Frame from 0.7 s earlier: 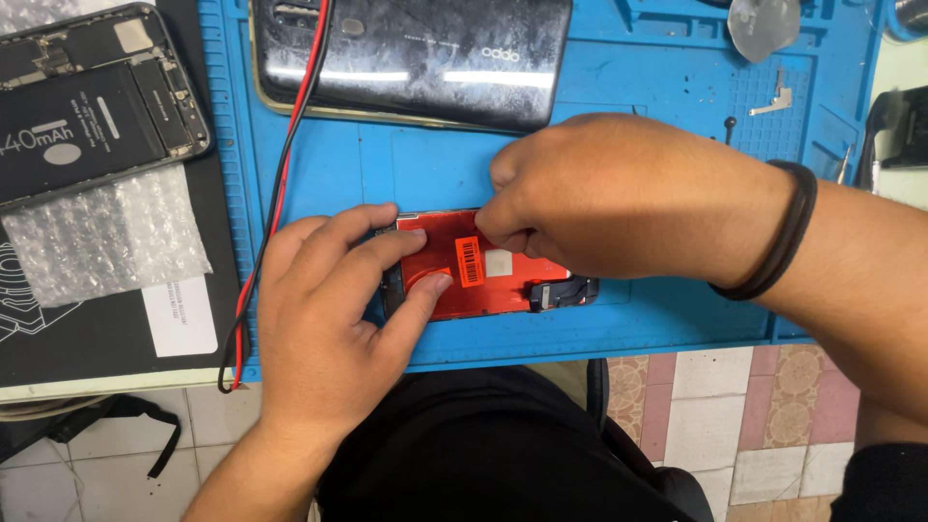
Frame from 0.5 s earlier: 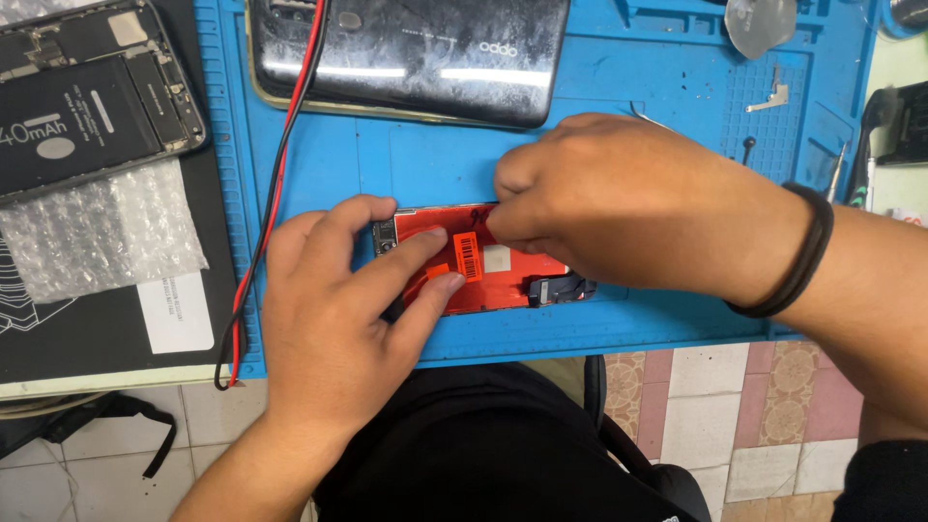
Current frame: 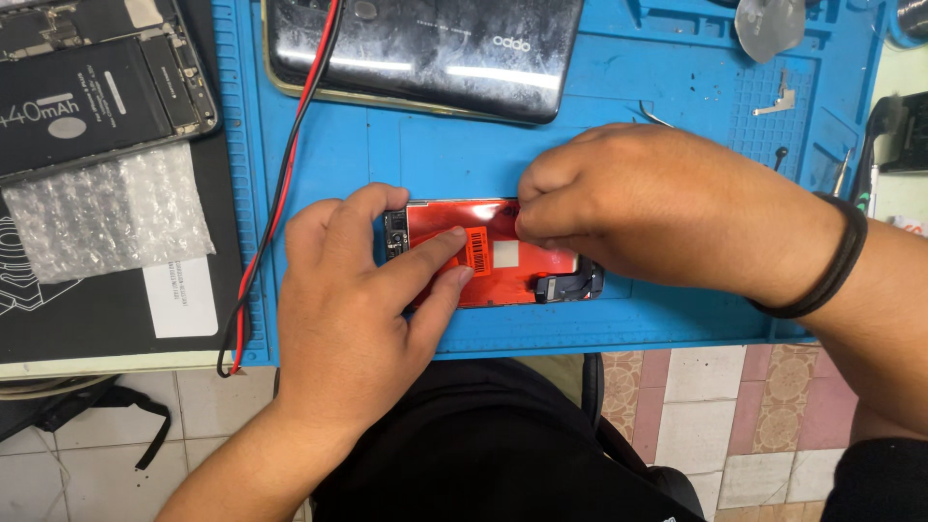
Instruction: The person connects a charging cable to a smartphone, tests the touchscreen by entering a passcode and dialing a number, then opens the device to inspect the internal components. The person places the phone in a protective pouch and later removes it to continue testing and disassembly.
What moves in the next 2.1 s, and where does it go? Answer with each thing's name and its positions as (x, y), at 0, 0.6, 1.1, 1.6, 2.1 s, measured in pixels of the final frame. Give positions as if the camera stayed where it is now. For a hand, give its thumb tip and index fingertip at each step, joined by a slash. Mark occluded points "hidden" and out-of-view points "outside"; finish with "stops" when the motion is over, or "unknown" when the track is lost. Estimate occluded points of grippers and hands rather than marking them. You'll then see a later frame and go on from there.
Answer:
right hand: (558, 255)/(535, 240) (572, 240)/(537, 237) (580, 244)/(578, 230) (588, 237)/(589, 221) (613, 217)/(621, 195)

